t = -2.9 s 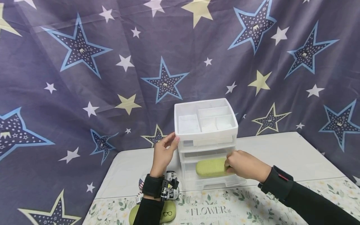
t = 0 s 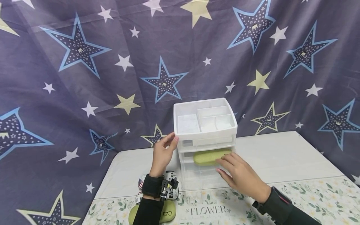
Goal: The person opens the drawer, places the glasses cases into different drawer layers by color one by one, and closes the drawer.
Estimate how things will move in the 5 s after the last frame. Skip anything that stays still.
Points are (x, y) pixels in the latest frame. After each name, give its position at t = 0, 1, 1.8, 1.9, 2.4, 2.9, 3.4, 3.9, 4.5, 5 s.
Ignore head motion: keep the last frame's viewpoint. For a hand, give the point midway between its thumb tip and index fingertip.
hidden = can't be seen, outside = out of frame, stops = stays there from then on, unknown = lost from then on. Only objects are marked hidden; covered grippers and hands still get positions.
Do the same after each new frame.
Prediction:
clear plastic drawer: (213, 173) (213, 173) (213, 173) (213, 173) (213, 171) (212, 168) (210, 165) (209, 163) (209, 161) (208, 159)
right hand: (208, 165) (204, 180) (205, 178) (204, 178) (204, 176) (204, 172) (202, 168) (201, 165) (200, 160) (199, 159)

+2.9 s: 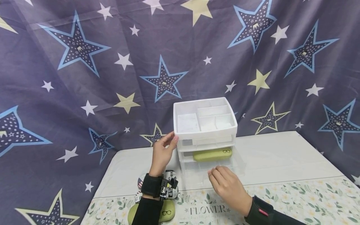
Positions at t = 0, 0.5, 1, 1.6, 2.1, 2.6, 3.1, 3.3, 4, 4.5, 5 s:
clear plastic drawer: (212, 167) (210, 165) (209, 163) (208, 160) (208, 159) (207, 159) (208, 160) (208, 160) (210, 165) stops
right hand: (204, 172) (202, 168) (200, 165) (200, 160) (199, 159) (199, 159) (200, 161) (200, 162) (201, 168) (201, 170) (201, 173)

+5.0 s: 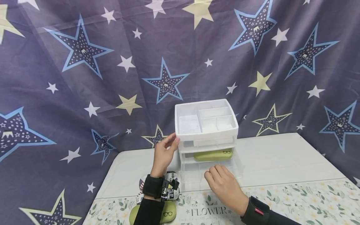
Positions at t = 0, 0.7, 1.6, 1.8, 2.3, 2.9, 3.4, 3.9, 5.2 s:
green glasses case: (161, 213) (161, 213) (161, 213) (161, 213) (161, 213) (161, 213) (155, 213) (156, 212) (153, 203)
left hand: (171, 135) (171, 136) (171, 136) (171, 138) (168, 153) (160, 192) (153, 211) (150, 213) (144, 203)
right hand: (203, 174) (199, 174) (234, 133) (233, 133) (229, 136) (227, 139) stops

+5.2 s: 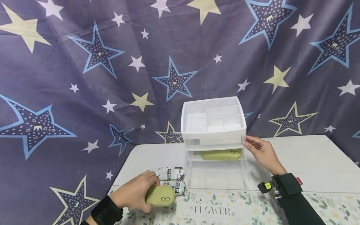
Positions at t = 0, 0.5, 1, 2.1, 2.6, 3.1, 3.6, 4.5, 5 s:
green glasses case: (155, 196) (156, 172) (166, 161) (204, 156) (215, 155) (223, 157) (225, 161) (225, 164) (224, 164)
left hand: (149, 195) (150, 173) (161, 161) (197, 156) (207, 156) (213, 159) (216, 163) (216, 166) (218, 165)

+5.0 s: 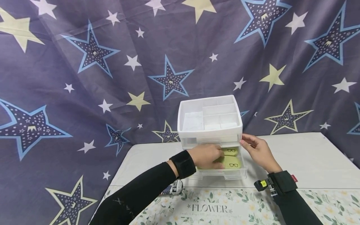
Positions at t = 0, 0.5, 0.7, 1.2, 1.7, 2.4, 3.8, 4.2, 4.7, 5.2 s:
green glasses case: (220, 162) (221, 163) (221, 162) (219, 162) (219, 162) (219, 162) (217, 156) (217, 154) (217, 152) (218, 151)
clear plastic drawer: (215, 167) (215, 167) (215, 167) (215, 167) (215, 167) (215, 166) (214, 161) (213, 159) (212, 156) (212, 154)
left hand: (215, 164) (217, 166) (217, 169) (214, 170) (213, 171) (211, 170) (210, 162) (210, 160) (210, 156) (209, 152)

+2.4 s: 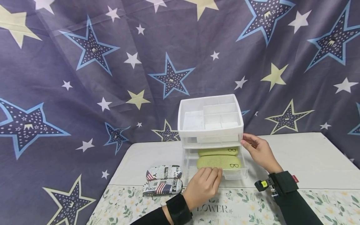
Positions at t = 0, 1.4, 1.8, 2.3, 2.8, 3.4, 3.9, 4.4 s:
green glasses case: (219, 162) (218, 155) (218, 154) (218, 152) (219, 150) hidden hidden hidden
clear plastic drawer: (215, 166) (214, 160) (214, 158) (213, 156) (213, 154) stops
left hand: (212, 170) (211, 162) (211, 160) (210, 156) (210, 151) stops

